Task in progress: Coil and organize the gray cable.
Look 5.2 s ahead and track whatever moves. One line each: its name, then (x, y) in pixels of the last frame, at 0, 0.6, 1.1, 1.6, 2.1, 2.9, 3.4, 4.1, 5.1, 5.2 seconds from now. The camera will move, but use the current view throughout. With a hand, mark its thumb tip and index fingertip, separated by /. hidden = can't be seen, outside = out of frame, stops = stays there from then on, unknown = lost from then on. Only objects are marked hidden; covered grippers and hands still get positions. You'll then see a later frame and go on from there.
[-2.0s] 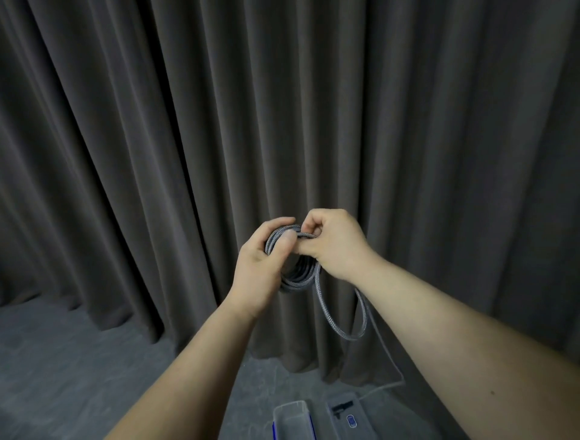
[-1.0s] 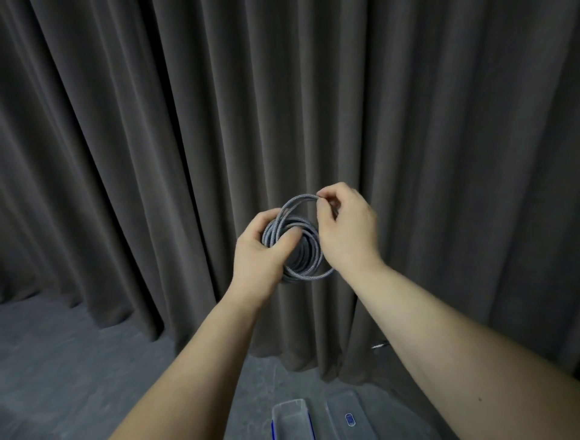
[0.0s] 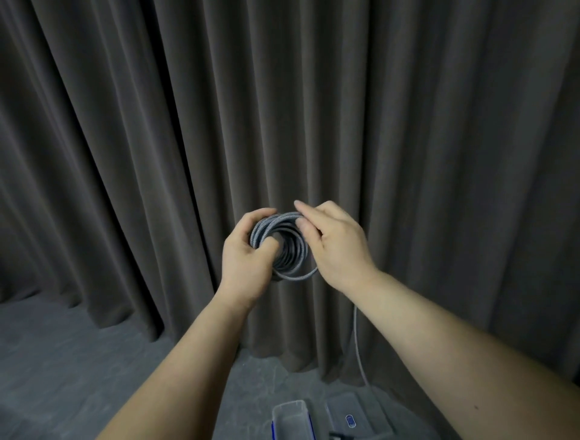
gray braided cable: (283, 245) (289, 238) (282, 233) (288, 231) (286, 238) (258, 224) (246, 236) (281, 252) (289, 257) (297, 259)
left hand: (272, 240)/(280, 213) (284, 219)/(284, 202) (267, 208)/(269, 198) (294, 227)/(283, 199) (288, 223)/(284, 200) (238, 193)/(241, 198) (237, 210)/(226, 203) (265, 222)/(272, 224) (275, 260)/(288, 232) (285, 259)/(296, 230)
right hand: (300, 216)/(297, 199) (318, 211)/(307, 204) (319, 208)/(307, 203) (316, 201)/(306, 198) (302, 207)/(298, 186) (293, 247)/(302, 222) (323, 272)/(311, 274) (280, 225)/(294, 223) (302, 225)/(294, 219) (303, 218)/(293, 213)

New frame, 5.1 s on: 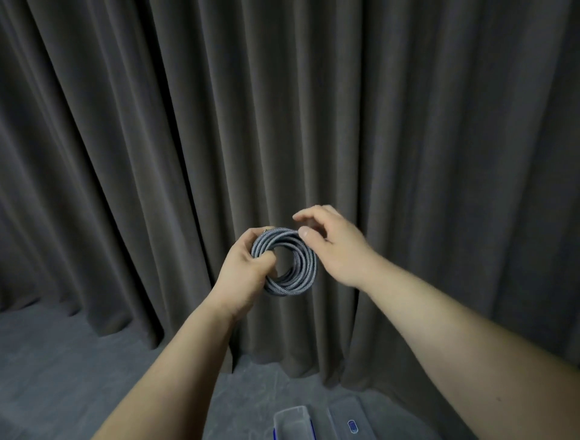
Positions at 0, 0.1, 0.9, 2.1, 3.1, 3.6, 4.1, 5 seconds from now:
gray braided cable: (285, 261) (293, 262) (299, 258) (286, 257) (294, 248) (295, 245) (271, 235) (281, 242)
left hand: (272, 264)/(284, 236) (281, 263)/(292, 234) (289, 221)/(299, 218) (274, 216)/(287, 211) (282, 215)/(290, 211) (285, 216)/(288, 205) (259, 207)/(257, 197) (263, 202)/(270, 196)
right hand: (298, 230)/(290, 224) (298, 223)/(288, 218) (296, 213)/(294, 231) (347, 185)/(334, 187) (292, 249)/(285, 235) (297, 255)/(302, 234) (299, 249)/(299, 228) (293, 214)/(293, 192)

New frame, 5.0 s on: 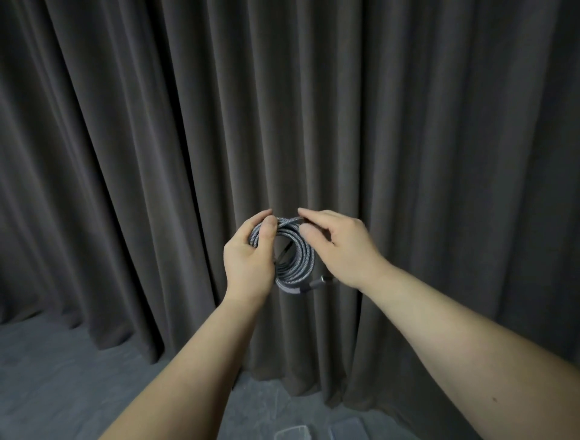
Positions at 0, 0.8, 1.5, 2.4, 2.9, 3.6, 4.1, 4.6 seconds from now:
gray braided cable: (285, 252) (286, 237) (292, 233) (265, 231) (272, 235) (285, 228) (288, 220) (301, 239)
left hand: (270, 216)/(276, 210) (272, 204)/(278, 200) (291, 218)/(286, 184) (252, 220)/(251, 197) (260, 224)/(259, 203) (270, 216)/(265, 195) (273, 208)/(263, 189) (301, 208)/(294, 202)
right hand: (297, 227)/(297, 207) (299, 241)/(302, 215) (295, 223)/(288, 203) (298, 205)/(291, 204) (312, 219)/(318, 226) (322, 215)/(326, 244) (320, 207)/(308, 231) (309, 230)/(315, 204)

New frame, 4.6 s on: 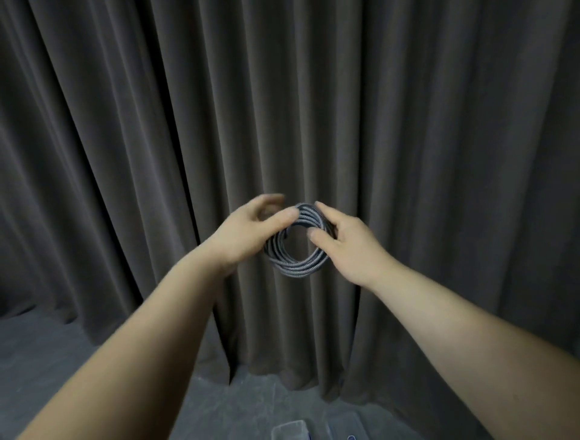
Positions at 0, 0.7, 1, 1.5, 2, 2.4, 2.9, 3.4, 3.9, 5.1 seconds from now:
gray braided cable: (298, 240) (300, 239) (310, 237) (303, 235) (300, 234) (299, 236) (292, 223) (287, 228) (287, 232) (324, 225)
left hand: (297, 208)/(291, 199) (276, 196)/(285, 227) (288, 195)/(296, 223) (285, 197)/(297, 207) (279, 196)/(287, 191) (275, 204)/(287, 206) (275, 200)/(274, 195) (288, 207)/(272, 201) (287, 219)/(264, 198) (322, 217)/(316, 203)
right hand: (307, 231)/(313, 201) (332, 208)/(329, 208) (322, 203)/(318, 211) (301, 223)/(295, 210) (299, 250)/(303, 189) (299, 259)/(308, 191) (302, 232)/(310, 241) (325, 209)/(322, 219) (311, 222)/(311, 221) (333, 206)/(341, 202)

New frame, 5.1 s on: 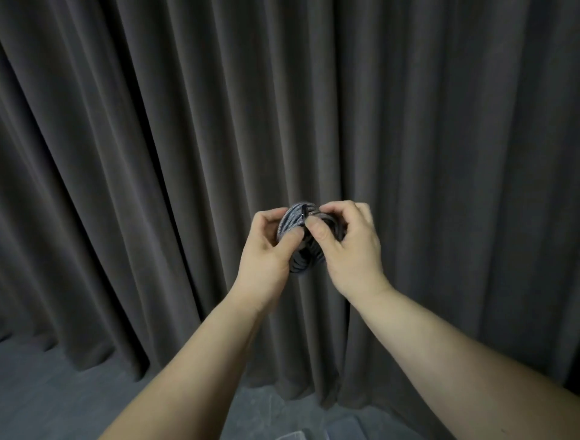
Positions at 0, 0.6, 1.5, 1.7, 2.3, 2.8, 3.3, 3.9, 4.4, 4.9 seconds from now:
gray braided cable: (303, 237) (302, 236) (307, 250) (299, 240) (292, 251) (298, 253) (284, 249) (296, 235) (301, 239) (300, 234)
left hand: (300, 229)/(293, 214) (310, 237)/(293, 226) (317, 237)/(292, 229) (307, 234)/(287, 206) (306, 249)/(282, 216) (287, 255)/(282, 225) (284, 243)/(279, 218) (285, 241)/(286, 228) (281, 247)/(284, 244) (281, 233)/(274, 238)
right hand: (309, 217)/(318, 212) (314, 214)/(311, 231) (311, 219)/(323, 237) (311, 226)/(305, 225) (299, 234)/(294, 231) (301, 231)/(301, 226) (291, 229)/(289, 227) (300, 227)/(285, 221) (295, 235)/(289, 223) (291, 233)/(289, 218)

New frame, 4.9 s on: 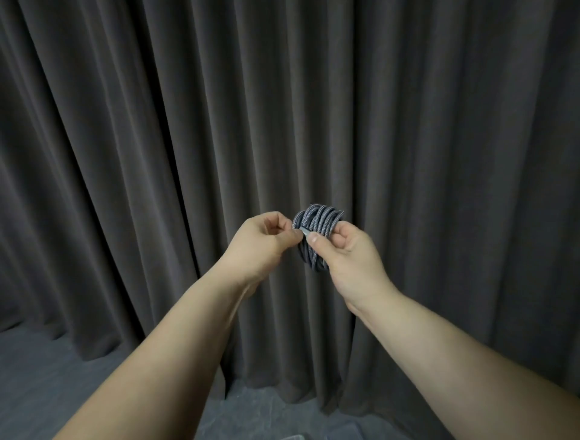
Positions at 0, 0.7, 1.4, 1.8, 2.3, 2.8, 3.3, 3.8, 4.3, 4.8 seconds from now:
gray braided cable: (317, 235) (327, 233) (301, 228) (297, 245) (295, 246) (289, 252) (283, 261) (297, 292) (345, 366) outside
left hand: (298, 233)/(292, 237) (298, 243)/(305, 226) (297, 233)/(289, 202) (295, 241)/(290, 209) (291, 230)/(287, 201) (273, 227)/(277, 219) (268, 258)/(275, 243) (284, 287)/(288, 283) (334, 364)/(336, 360) outside
right hand: (309, 234)/(307, 219) (311, 232)/(318, 223) (308, 221)/(309, 230) (296, 236)/(294, 204) (295, 230)/(297, 215) (300, 239)/(304, 224) (295, 255)/(297, 237) (305, 293)/(308, 275) (355, 365)/(351, 355) outside

